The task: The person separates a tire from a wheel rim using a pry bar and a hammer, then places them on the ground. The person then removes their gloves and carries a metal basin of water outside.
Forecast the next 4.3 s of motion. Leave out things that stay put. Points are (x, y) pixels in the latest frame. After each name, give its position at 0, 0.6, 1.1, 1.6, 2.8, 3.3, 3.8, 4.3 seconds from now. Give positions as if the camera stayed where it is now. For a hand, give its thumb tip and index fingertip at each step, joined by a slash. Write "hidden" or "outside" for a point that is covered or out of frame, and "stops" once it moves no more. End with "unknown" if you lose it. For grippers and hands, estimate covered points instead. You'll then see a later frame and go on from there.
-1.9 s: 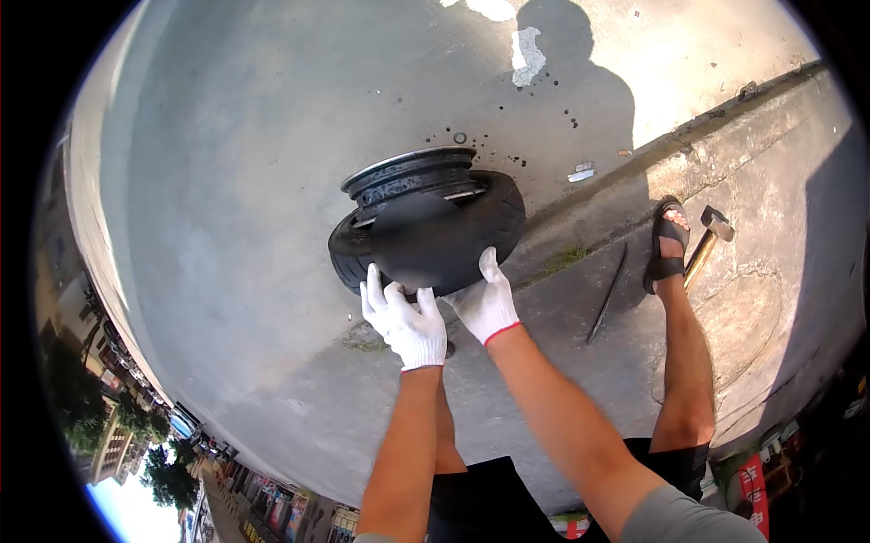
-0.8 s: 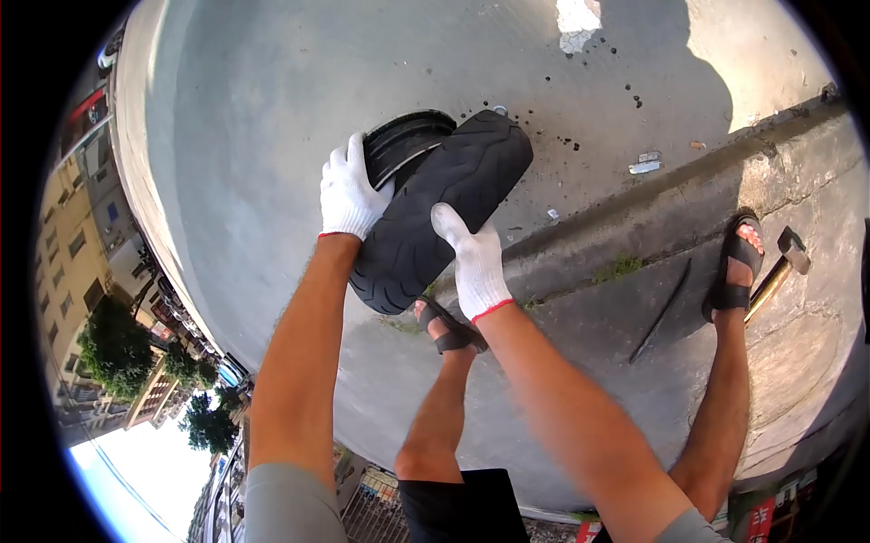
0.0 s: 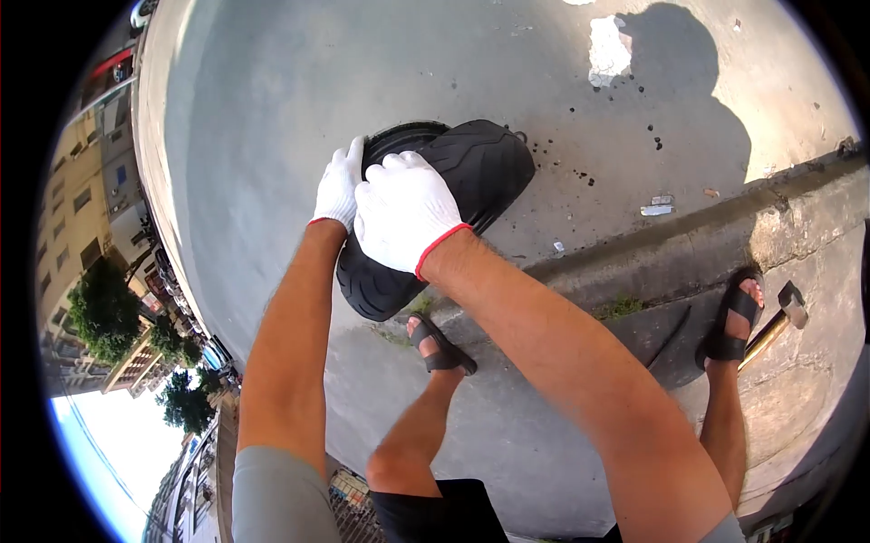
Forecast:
black rubber tire: (442, 210) (438, 210) (439, 215) (469, 244) (520, 272) stops
black wheel rim: (401, 140) (403, 140) (404, 144) (357, 164) (350, 178) (349, 184) (355, 210) (363, 180)
small metal ring: (521, 137) (521, 137) (521, 137) (521, 137) (521, 137) (521, 137) (518, 139) (657, 229)
left hand: (370, 169)/(360, 138) (374, 168)/(359, 130) (374, 166)/(360, 130) (314, 164)/(300, 135) (335, 192)/(302, 166) (326, 188)/(299, 164) (325, 190)/(298, 170) (331, 192)/(305, 171)
right hand: (367, 210)/(383, 204) (358, 216)/(377, 203) (363, 225)/(379, 216) (399, 308)/(401, 303) (561, 280)/(557, 261) (511, 143)/(520, 127) (511, 138)/(521, 125) (651, 230)/(638, 222)

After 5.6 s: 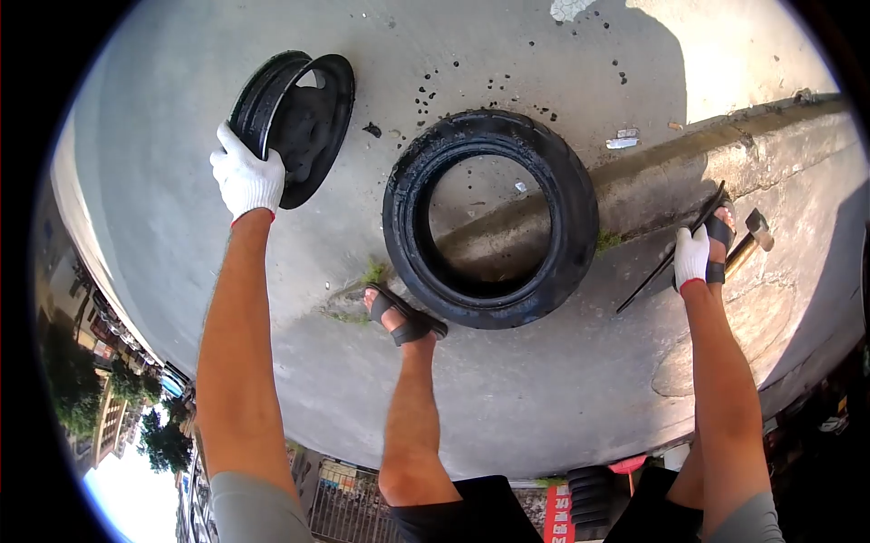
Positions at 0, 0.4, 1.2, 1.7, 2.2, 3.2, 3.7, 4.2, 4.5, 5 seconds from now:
black wheel rim: (294, 128) (293, 126) (296, 132) (183, 272) (526, 299) outside hidden hidden hidden (763, 105)
small metal ring: hidden (790, 194) (747, 308) hidden hidden hidden hidden hidden hidden hidden
steel pry bar: (672, 254) (795, 219) (753, 309) (746, 260) (763, 267) (693, 481) outside (696, 534) (714, 530) (721, 519)
wooden-handled hammer: (749, 242) (749, 242) (749, 242) (749, 242) (759, 266) (686, 485) outside (691, 533) (709, 533) (717, 520)
right hand: (683, 228)/(683, 225) (789, 201)/(785, 194) (750, 309)/(753, 295) (752, 259)/(752, 243) (763, 259)/(761, 250) unknown

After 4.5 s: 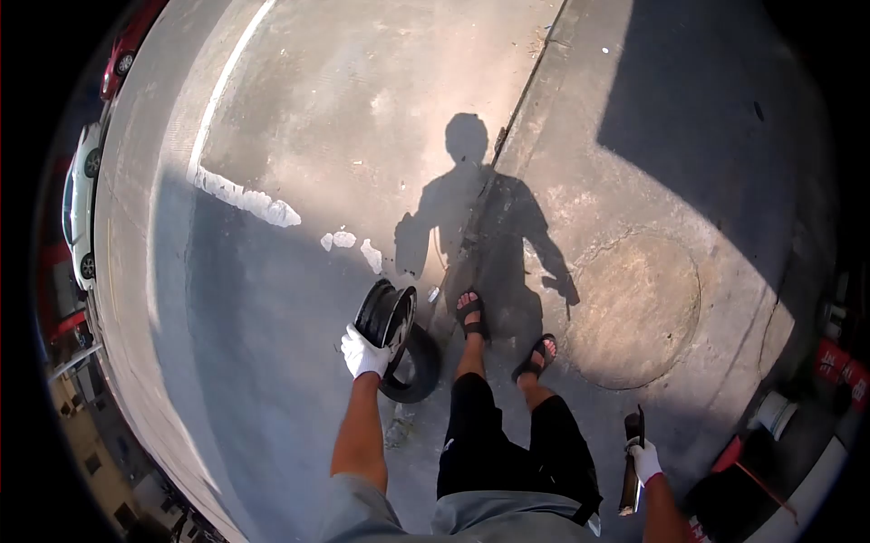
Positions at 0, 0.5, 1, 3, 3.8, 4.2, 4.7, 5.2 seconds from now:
black wheel rim: (386, 323) (405, 272) (405, 275) hidden hidden hidden hidden hidden
steel pry bar: (640, 451) (607, 433) (599, 417) hidden (828, 337) (849, 313) (856, 295) (861, 282)
wooden-handled hammer: (632, 455) (599, 439) (590, 428) hidden (833, 335) (854, 310) (860, 292) (865, 279)
left hand: (385, 346)/(351, 326) (406, 283)/(384, 270) (406, 290)/(380, 276) unknown
right hand: (631, 450)/(627, 448) (597, 436)/(593, 435) (587, 422)/(582, 421) unknown

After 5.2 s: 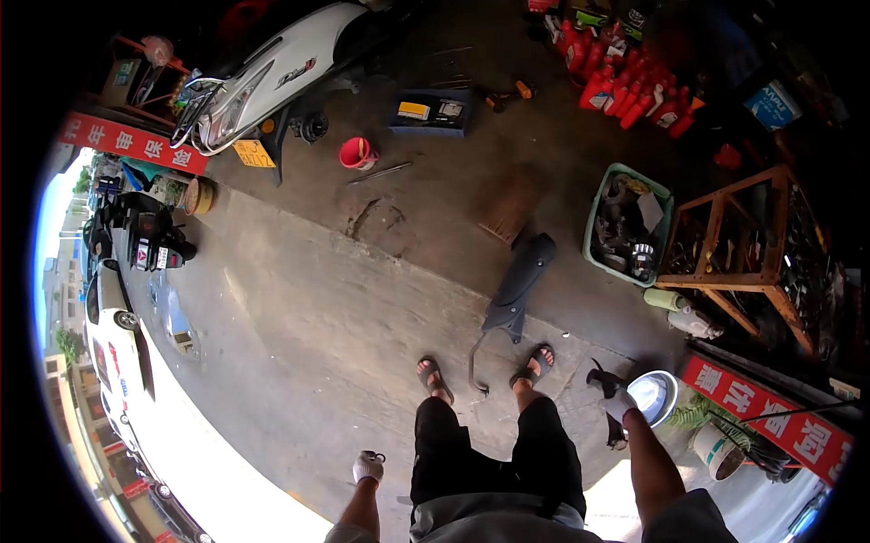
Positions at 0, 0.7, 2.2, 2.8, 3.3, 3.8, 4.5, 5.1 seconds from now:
small metal ring: (379, 457) (365, 315) (439, 223) stops
steel pry bar: (612, 394) (458, 240) (473, 268) stops
wooden-handled hammer: (609, 400) (449, 241) (460, 247) stops
left hand: (379, 456)/(373, 454) (365, 325)/(364, 329) (473, 292)/(479, 296) (498, 310)/(489, 306) (533, 311)/(541, 308) (527, 327)/(529, 331) (511, 321)/(510, 310) (520, 323)/(535, 325)
right hand: (599, 403)/(609, 395) (438, 239)/(445, 242) (480, 305)/(484, 299) (503, 313)/(511, 316) (526, 317)/(521, 317) (530, 328)/(527, 333) (511, 326)/(504, 334) (521, 333)/(521, 335)

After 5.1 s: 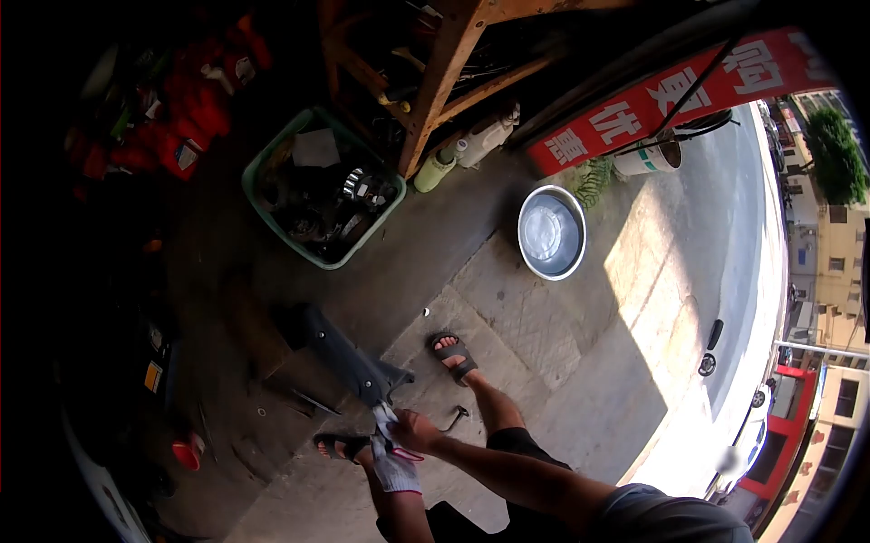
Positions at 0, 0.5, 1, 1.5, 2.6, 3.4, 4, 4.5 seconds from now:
left hand: (372, 430)/(380, 410) (388, 430)/(391, 415) (366, 446)/(358, 432) (437, 466)/(431, 449) (346, 451)/(339, 432) (522, 288)/(513, 263) (523, 96)/(519, 80) (497, 76)/(490, 67)
right hand: (386, 427)/(391, 421) (398, 398)/(407, 398) (379, 434)/(381, 449) (422, 367)/(426, 374) (529, 444)/(528, 444) (522, 469)/(518, 475) (514, 456)/(508, 465) (525, 466)/(517, 474)

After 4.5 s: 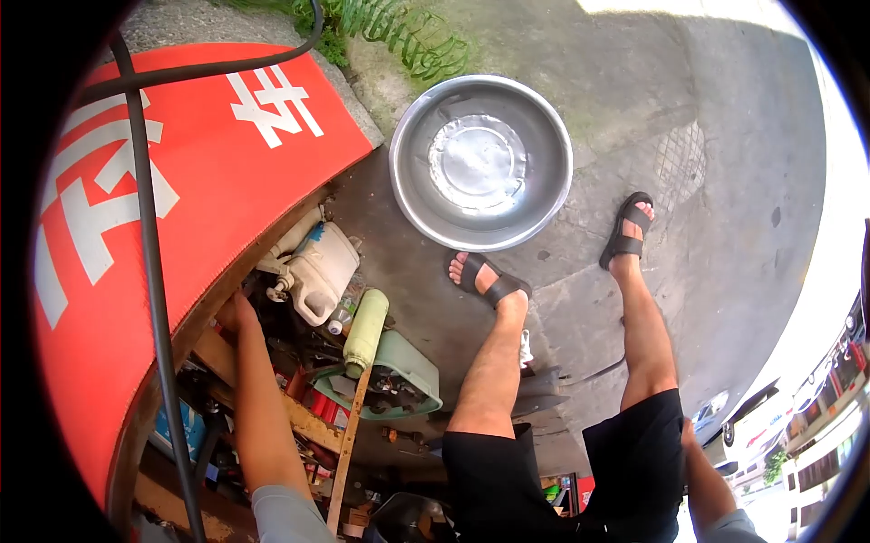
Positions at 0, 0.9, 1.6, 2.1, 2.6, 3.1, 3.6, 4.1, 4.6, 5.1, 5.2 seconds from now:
round metal basin: (481, 163) (481, 161) (682, 181) hidden hidden hidden hidden hidden hidden hidden hidden
steel wool scrubber: hidden (469, 263) (607, 339) hidden hidden hidden hidden hidden hidden hidden hidden
left hand: (229, 281)/(221, 282) (443, 236)/(438, 229) (582, 278)/(576, 272) unknown
right hand: (677, 411)/(675, 415) (542, 98)/(541, 112) (764, 149)/(764, 175) unknown

